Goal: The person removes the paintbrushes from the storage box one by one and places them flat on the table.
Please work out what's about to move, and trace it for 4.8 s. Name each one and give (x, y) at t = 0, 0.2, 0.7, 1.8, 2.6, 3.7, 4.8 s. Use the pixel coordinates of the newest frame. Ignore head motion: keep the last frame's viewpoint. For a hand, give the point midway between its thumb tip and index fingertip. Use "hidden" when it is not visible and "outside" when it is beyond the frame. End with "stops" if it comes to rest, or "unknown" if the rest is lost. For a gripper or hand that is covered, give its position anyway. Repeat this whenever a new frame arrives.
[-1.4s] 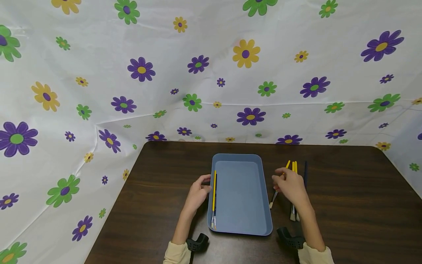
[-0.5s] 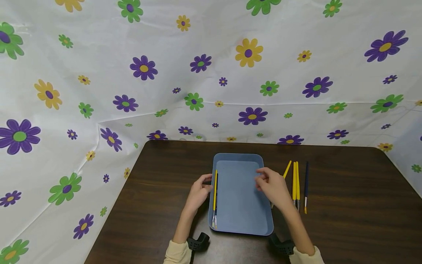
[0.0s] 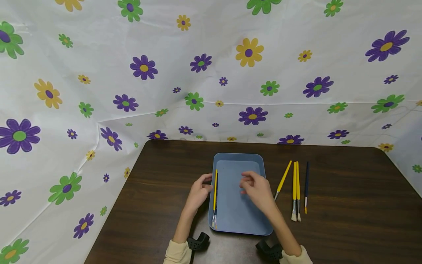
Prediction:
right hand: (245, 179) (240, 182) (232, 186) (223, 195) (220, 197) stops

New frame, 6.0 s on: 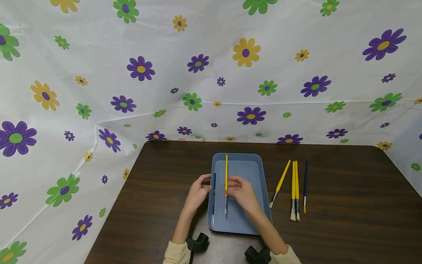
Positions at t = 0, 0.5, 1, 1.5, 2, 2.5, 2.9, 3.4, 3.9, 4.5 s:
thin yellow paintbrush: (226, 184) (239, 176) (256, 171) (271, 170) (281, 171) (296, 176) (302, 179) (308, 183) (312, 190) (310, 192)
right hand: (229, 186) (242, 178) (259, 172) (275, 170) (286, 171) (301, 177) (309, 180) (316, 183) (320, 189) (320, 191)

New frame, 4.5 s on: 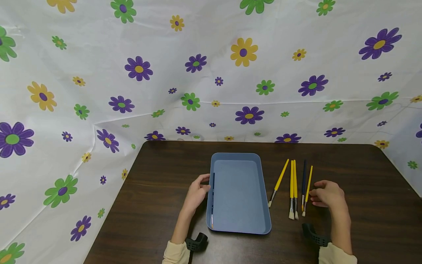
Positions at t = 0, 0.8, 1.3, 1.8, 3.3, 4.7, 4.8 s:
right hand: (319, 189) (318, 185) (317, 184) (310, 180) (257, 171) (230, 188) (229, 189)

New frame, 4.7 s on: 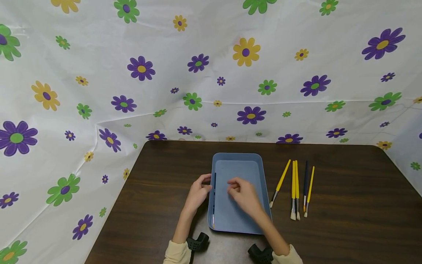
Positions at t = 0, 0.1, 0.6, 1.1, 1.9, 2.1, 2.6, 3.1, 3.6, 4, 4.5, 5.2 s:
thin dark blue paintbrush: (214, 199) (214, 199) (214, 199) (214, 199) (213, 200) (213, 200) (213, 199) (213, 200) (213, 200) (213, 199) (214, 198) (221, 193)
right hand: (231, 188) (230, 189) (226, 193) (222, 197) (215, 202) (216, 202) (217, 201) (214, 204) (215, 205) (215, 204) (216, 203) (223, 193)

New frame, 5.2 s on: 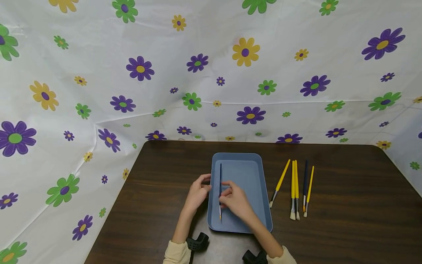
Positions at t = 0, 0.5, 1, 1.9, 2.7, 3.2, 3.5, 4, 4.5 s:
thin dark blue paintbrush: (220, 193) (232, 182) (249, 176) (277, 170) (305, 169) (314, 177) (316, 181) (318, 188) (317, 191)
right hand: (223, 193) (235, 184) (253, 175) (282, 168) (308, 174) (320, 180) (322, 182) (324, 189) (323, 194)

